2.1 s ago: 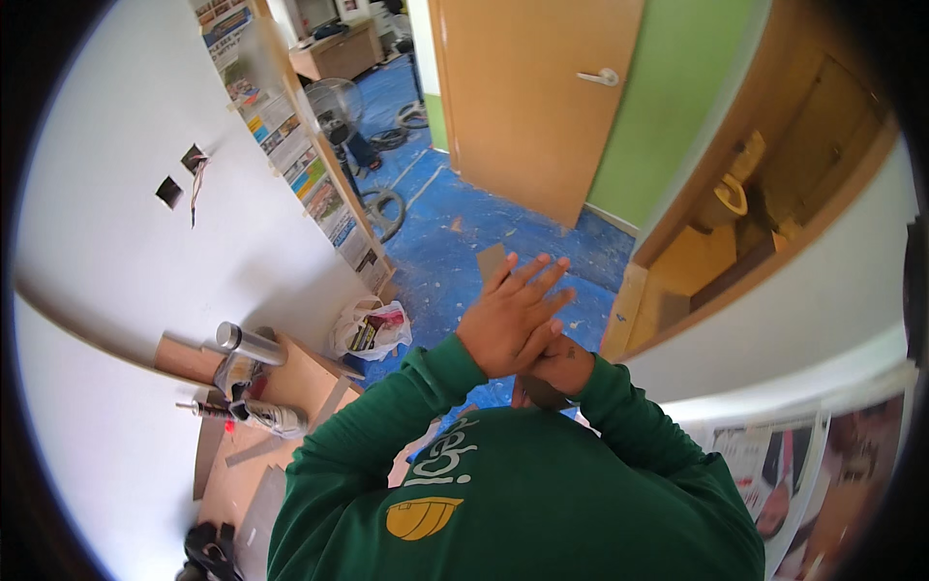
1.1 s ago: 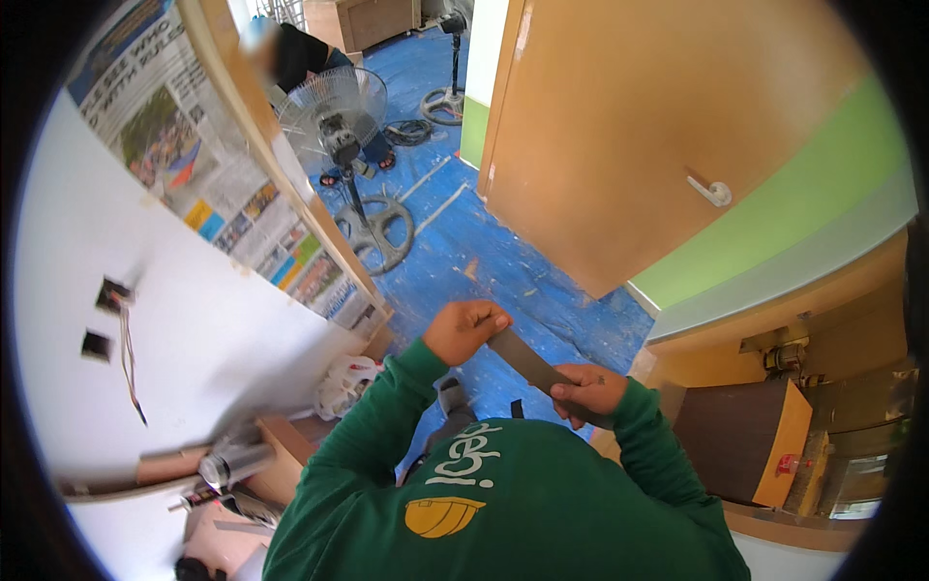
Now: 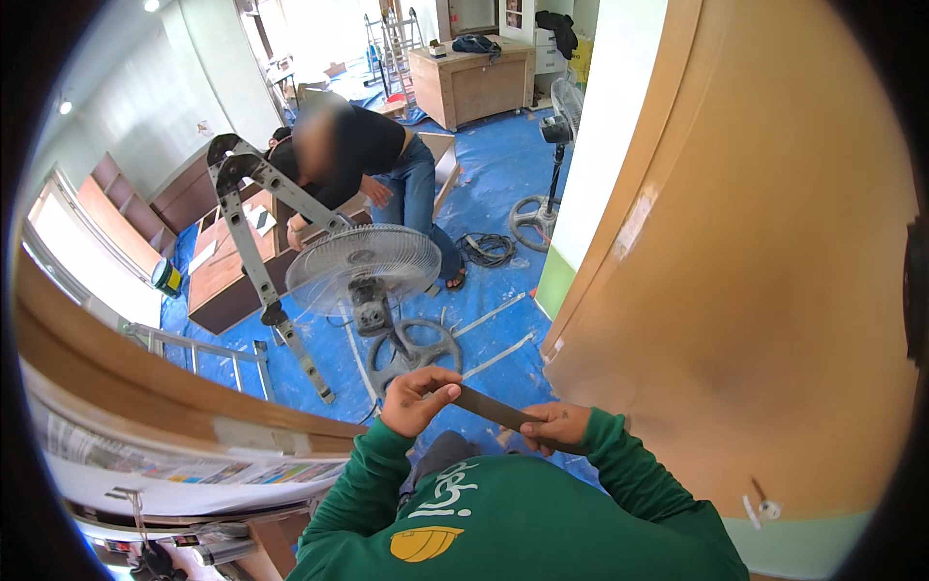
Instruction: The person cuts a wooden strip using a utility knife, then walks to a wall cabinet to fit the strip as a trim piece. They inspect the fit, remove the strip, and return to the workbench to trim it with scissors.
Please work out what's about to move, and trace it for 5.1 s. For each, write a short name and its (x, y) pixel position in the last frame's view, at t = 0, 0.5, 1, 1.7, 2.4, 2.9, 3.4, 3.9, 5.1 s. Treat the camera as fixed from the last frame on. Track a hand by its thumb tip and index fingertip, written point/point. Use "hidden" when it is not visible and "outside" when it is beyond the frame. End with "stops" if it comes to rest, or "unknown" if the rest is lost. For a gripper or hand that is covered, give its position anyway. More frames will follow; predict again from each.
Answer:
long brown wood-laminate trim strip: (502, 414) (501, 256) (506, 178) (528, 158) (501, 79) (511, 58) (521, 42) (545, 40) (623, 61)
left hand: (453, 387)/(456, 385) (455, 197)/(454, 207) (443, 202)/(450, 211) (460, 142)/(468, 147) (450, 12)/(463, 16) outside (516, 32)/(517, 35) (542, 33)/(543, 35) (623, 50)/(623, 50)
right hand: (523, 427)/(511, 435) (504, 260)/(495, 267) (505, 177)/(499, 183) (525, 160)/(526, 166) (495, 82)/(494, 87) (505, 59)/(503, 63) (522, 48)/(522, 54) (546, 43)/(548, 49) (619, 67)/(618, 72)

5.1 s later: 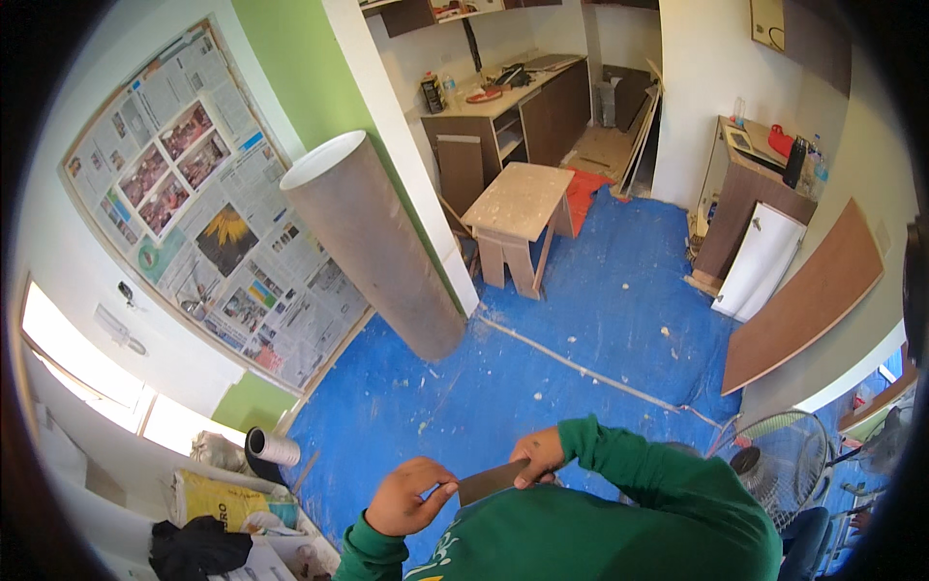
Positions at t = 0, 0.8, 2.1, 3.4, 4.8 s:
long brown wood-laminate trim strip: (493, 479) (549, 285) (599, 126) (542, 93) (515, 80)
left hand: (454, 488)/(452, 487) (516, 217)/(515, 223) (593, 109)/(601, 116) (486, 108)/(490, 108) (544, 114)/(530, 127)
right hand: (516, 487)/(529, 485) (559, 297)/(567, 310) (608, 139)/(607, 148) (579, 83)/(579, 87) (504, 53)/(499, 57)

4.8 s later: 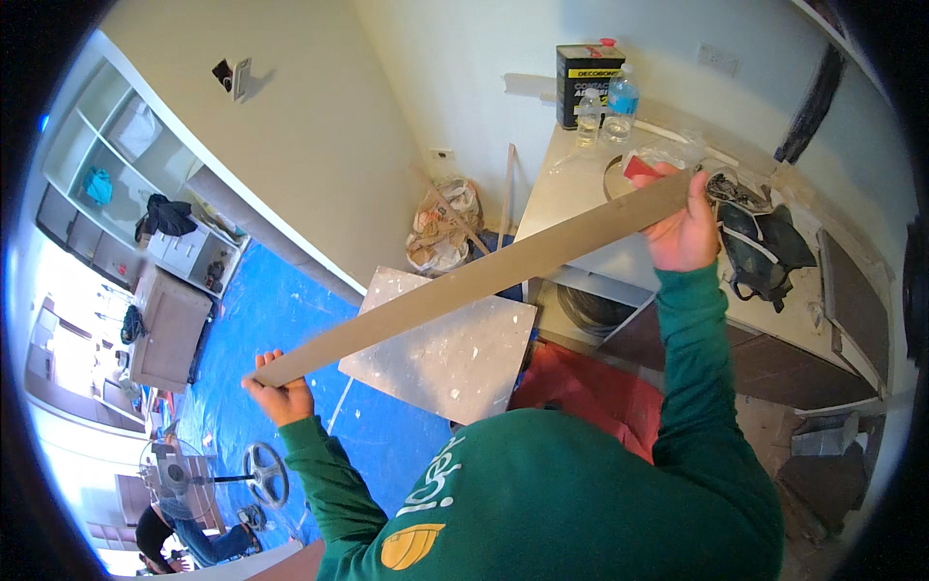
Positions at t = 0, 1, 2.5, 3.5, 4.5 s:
long brown wood-laminate trim strip: (476, 279) (398, 314) (465, 320) (464, 304) (457, 304)
left hand: (243, 377)/(260, 352) (387, 315)/(398, 287) (465, 355)/(470, 361) (461, 340)/(459, 353) (461, 339)/(455, 352)
right hand: (705, 177)/(659, 167) (425, 200)/(412, 194) (488, 238)/(474, 246) (496, 238)/(480, 247) (494, 238)/(489, 236)

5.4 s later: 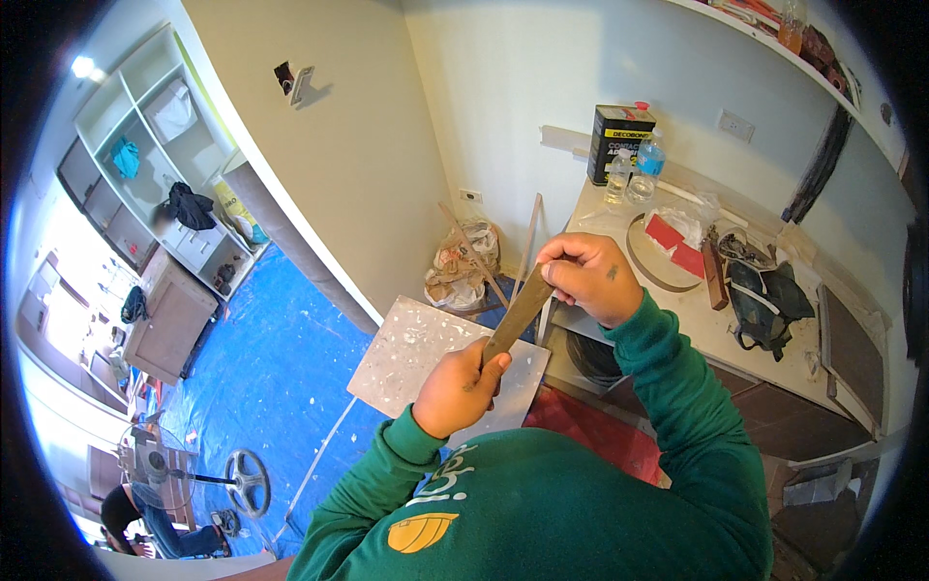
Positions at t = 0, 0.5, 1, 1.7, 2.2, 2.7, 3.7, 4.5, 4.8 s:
long brown wood-laminate trim strip: (512, 324) (516, 319) (514, 315) (503, 319) (505, 328) (510, 331) (513, 342) (523, 344) (514, 342)
right hand: (548, 272)/(537, 271) (550, 262)/(540, 262) (547, 260)/(540, 263) (534, 270)/(525, 267) (542, 276)/(526, 273) (547, 276)/(535, 273) (535, 285)/(535, 284) (531, 269)/(539, 289) (527, 274)/(532, 291)

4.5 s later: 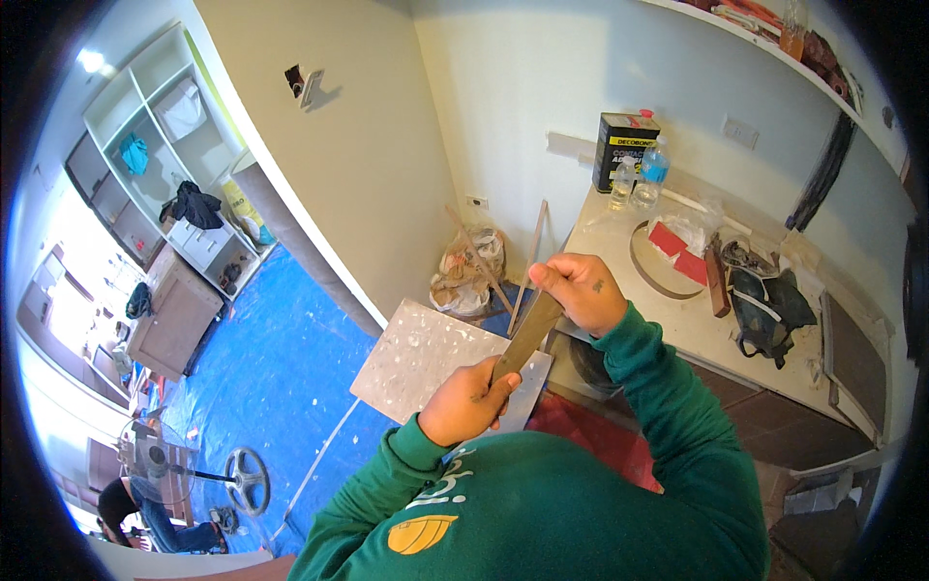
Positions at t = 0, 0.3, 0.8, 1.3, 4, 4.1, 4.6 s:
long brown wood-laminate trim strip: (523, 346) (514, 345) (430, 364) (401, 327) (771, 53) (789, 66) outside
left hand: (520, 378)/(509, 393) (509, 378)/(502, 390) (430, 383)/(431, 391) (385, 336)/(399, 352) outside outside outside
right hand: (531, 272)/(539, 293) (527, 277)/(532, 295) (534, 407)/(534, 415) (592, 406)/(587, 406) unknown

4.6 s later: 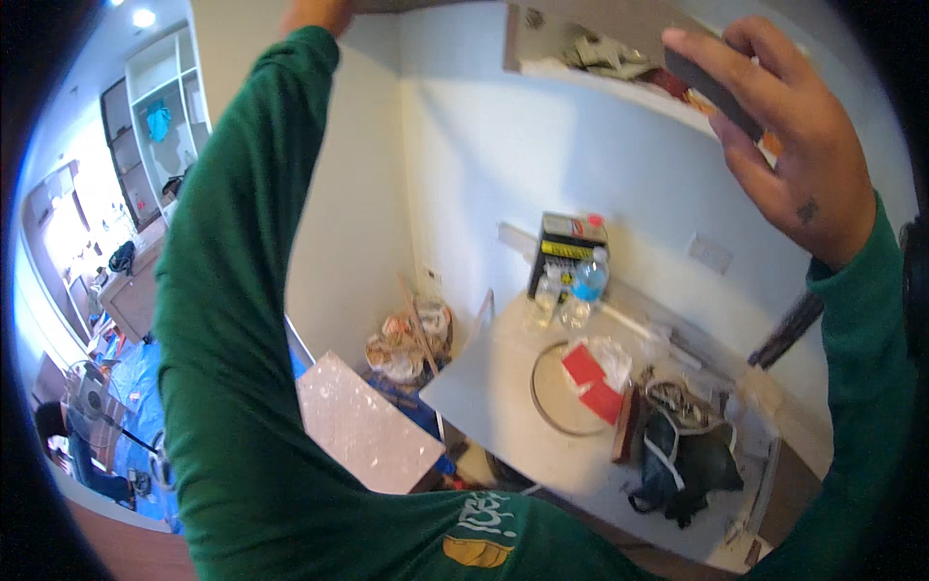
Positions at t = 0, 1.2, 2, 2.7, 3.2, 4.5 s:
long brown wood-laminate trim strip: (595, 12) outside outside outside outside outside
left hand: outside outside outside/(355, 1) outside outside outside
right hand: (742, 122)/(679, 40) outside outside outside outside outside

